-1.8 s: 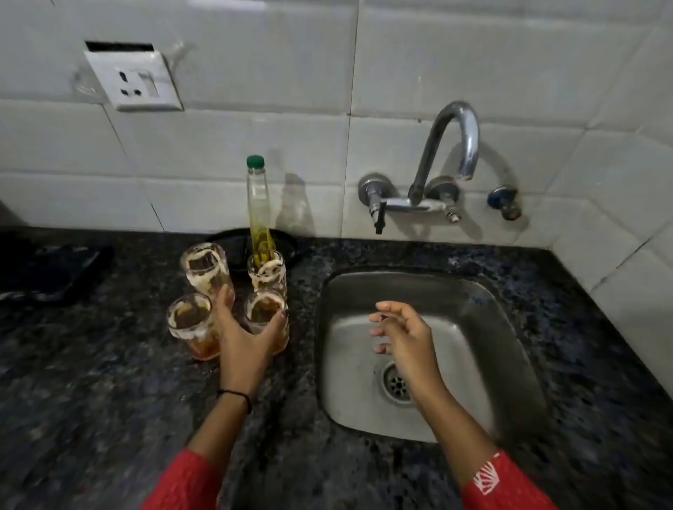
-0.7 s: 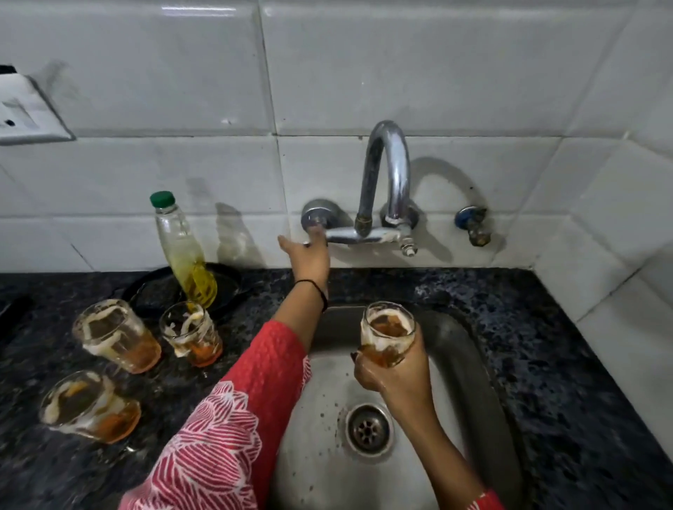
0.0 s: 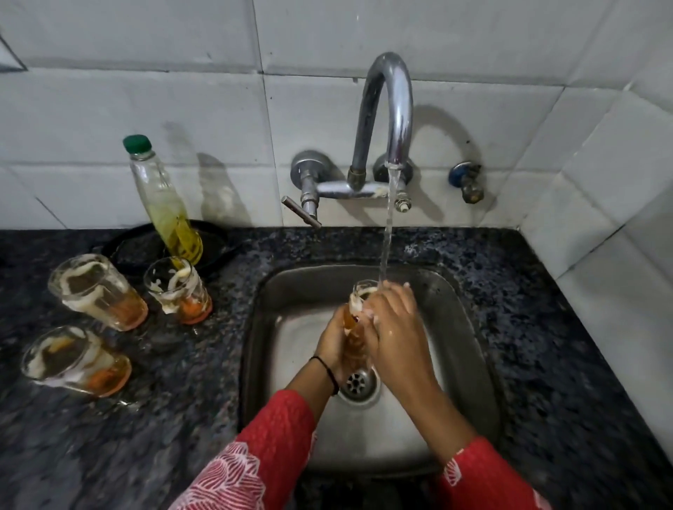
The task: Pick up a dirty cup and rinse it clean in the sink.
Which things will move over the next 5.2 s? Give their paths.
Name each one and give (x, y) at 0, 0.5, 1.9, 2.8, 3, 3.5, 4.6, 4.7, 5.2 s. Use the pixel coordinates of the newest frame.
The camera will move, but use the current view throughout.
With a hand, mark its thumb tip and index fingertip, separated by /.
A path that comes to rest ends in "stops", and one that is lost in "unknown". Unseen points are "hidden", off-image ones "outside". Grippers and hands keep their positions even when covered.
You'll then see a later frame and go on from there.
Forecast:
faceted glass tumbler: (360, 321) (356, 333) (353, 328) (356, 327) (350, 331) (348, 329) (353, 331) (356, 326) (369, 329)
left hand: (356, 304)/(380, 315) (338, 324)/(356, 338) (339, 308)/(374, 325) (334, 321)/(366, 326) (325, 318)/(368, 330) (334, 309)/(371, 328) (339, 306)/(372, 327) (336, 306)/(370, 322) (361, 291)/(362, 299)
right hand: (365, 311)/(363, 300) (359, 359)/(343, 344) (343, 331)/(336, 331) (356, 343)/(347, 333) (345, 346)/(339, 333) (346, 330)/(341, 324) (366, 362)/(357, 352) (356, 345)/(347, 337) (398, 337)/(385, 340)

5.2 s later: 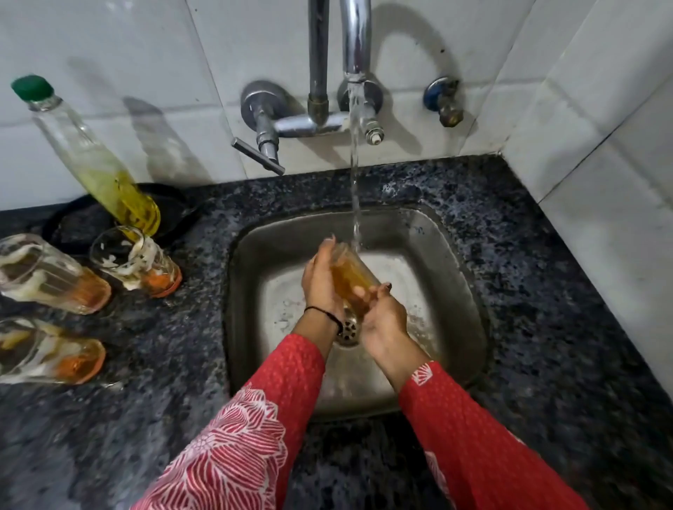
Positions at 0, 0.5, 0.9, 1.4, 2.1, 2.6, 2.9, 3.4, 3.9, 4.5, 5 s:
faceted glass tumbler: (352, 277) (335, 258) (338, 242) (340, 238) (346, 236) (338, 241) (334, 226) (339, 239) (342, 225) (343, 240) (343, 231)
left hand: (339, 239)/(342, 247) (329, 237)/(359, 239) (350, 261)/(335, 221) (351, 243)/(357, 226) (349, 236)/(358, 226) (360, 242)/(349, 222) (336, 221)/(360, 219) (363, 248)/(364, 232) (370, 250)/(347, 213) (362, 241)/(366, 231) (361, 267)/(337, 219)
right hand: (382, 281)/(370, 286) (369, 222)/(360, 236) (338, 198)/(336, 214) (336, 188)/(338, 209) (353, 194)/(350, 207) (334, 200)/(336, 217) (341, 174)/(339, 195) (336, 193)/(336, 216) (331, 193)/(343, 216) (332, 188)/(343, 214) (324, 236)/(339, 204)

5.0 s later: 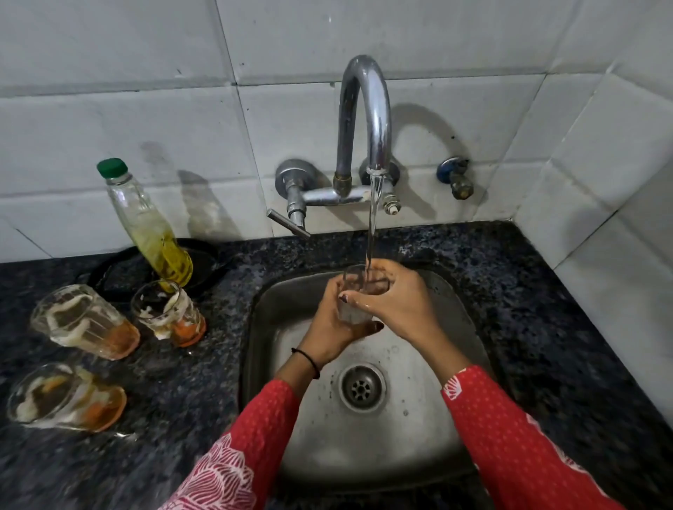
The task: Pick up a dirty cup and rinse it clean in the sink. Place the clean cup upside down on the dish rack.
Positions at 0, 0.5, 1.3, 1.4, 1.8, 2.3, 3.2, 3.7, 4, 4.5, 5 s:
faceted glass tumbler: (361, 292) (361, 309) (360, 296) (366, 283) (353, 303) (361, 287) (314, 373) (150, 273) outside outside outside
left hand: (377, 328)/(356, 280) (349, 286)/(351, 273) (344, 303)/(360, 301) (342, 304)/(351, 299) (321, 267)/(323, 260) (302, 216)/(300, 214) (320, 435)/(304, 390) (17, 351)/outside outside outside outside
right hand: (343, 297)/(358, 267) (382, 286)/(357, 299) (339, 300)/(359, 259) (344, 292)/(369, 251) (374, 281)/(353, 294) (337, 277)/(352, 257) (349, 377)/(334, 391) (33, 336)/(34, 256) outside outside outside

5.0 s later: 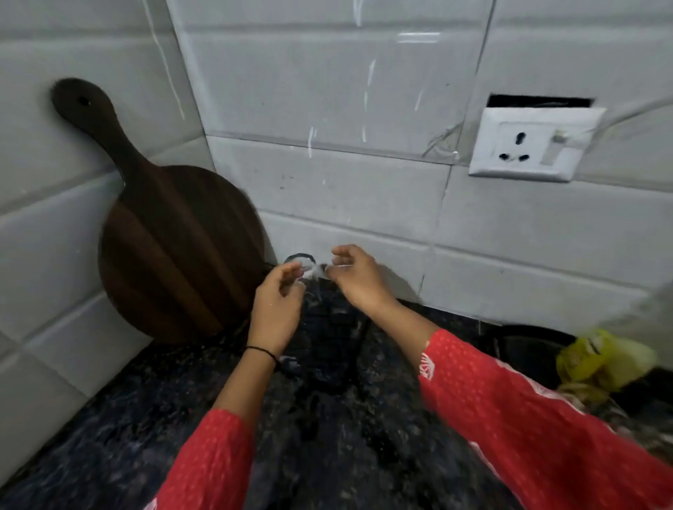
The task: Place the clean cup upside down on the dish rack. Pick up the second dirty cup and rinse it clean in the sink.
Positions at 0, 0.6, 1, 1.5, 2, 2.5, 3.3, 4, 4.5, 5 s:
left hand: (301, 282)/(304, 262) outside/(552, 480) outside outside outside outside outside outside outside outside
right hand: (323, 268)/(329, 253) outside outside outside outside outside outside outside outside outside

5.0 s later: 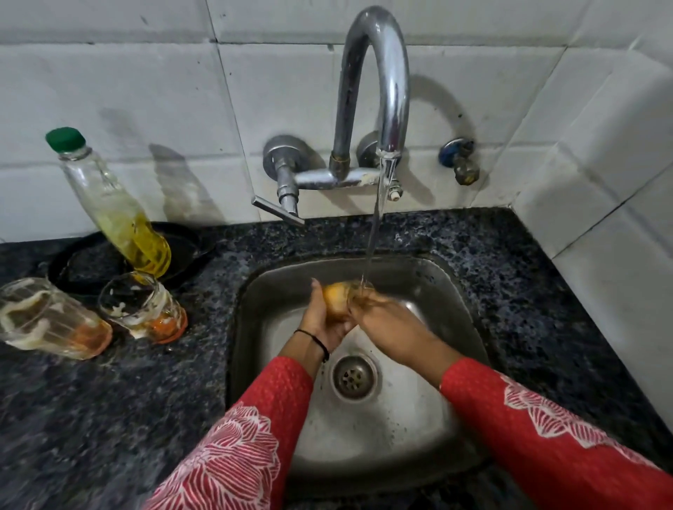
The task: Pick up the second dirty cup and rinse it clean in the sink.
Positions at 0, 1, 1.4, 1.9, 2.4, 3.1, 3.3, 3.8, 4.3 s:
faceted glass tumbler: (347, 298) (372, 314) (360, 304) (336, 300) (362, 334) (359, 303) (358, 299) (357, 304) (356, 311)
left hand: (316, 277)/(356, 291) (361, 271)/(368, 271) (341, 273)/(356, 274) (313, 280)/(349, 286) (383, 318)/(388, 315) (370, 293)/(385, 284) (378, 321)/(364, 273) (375, 295)/(373, 273) (377, 307)/(376, 286)
right hand: (356, 316)/(346, 309) (401, 315)/(397, 318) (389, 286)/(381, 294) (343, 306)/(328, 296) (348, 284)/(365, 303) (372, 254)/(368, 265) (355, 271)/(359, 291) (365, 256)/(365, 275) (363, 264)/(364, 284)

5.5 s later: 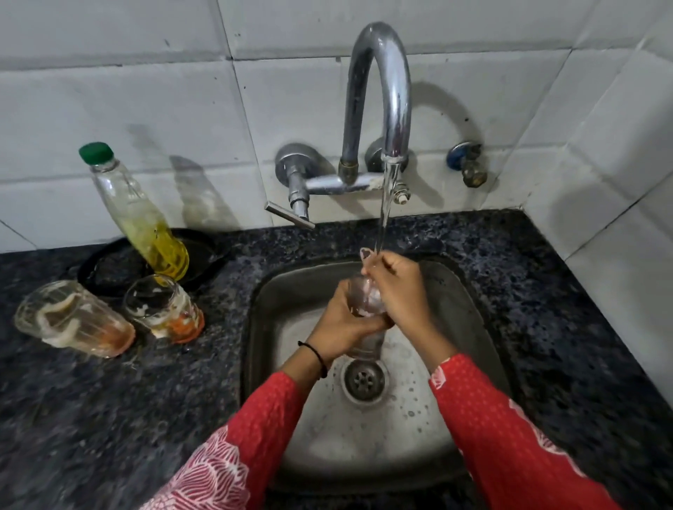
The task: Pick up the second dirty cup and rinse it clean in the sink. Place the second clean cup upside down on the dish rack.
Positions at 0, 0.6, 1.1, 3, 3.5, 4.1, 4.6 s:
faceted glass tumbler: (366, 312) (366, 287) (376, 305) (343, 382) (294, 393) outside outside
left hand: (389, 324)/(374, 291) (348, 317)/(345, 288) (382, 276)/(388, 269) (339, 396)/(328, 353) (322, 423)/(294, 375) outside outside
right hand: (362, 254)/(362, 268) (343, 301)/(372, 258) (399, 294)/(364, 295) (348, 344)/(324, 373) (352, 375)/(358, 349) outside outside

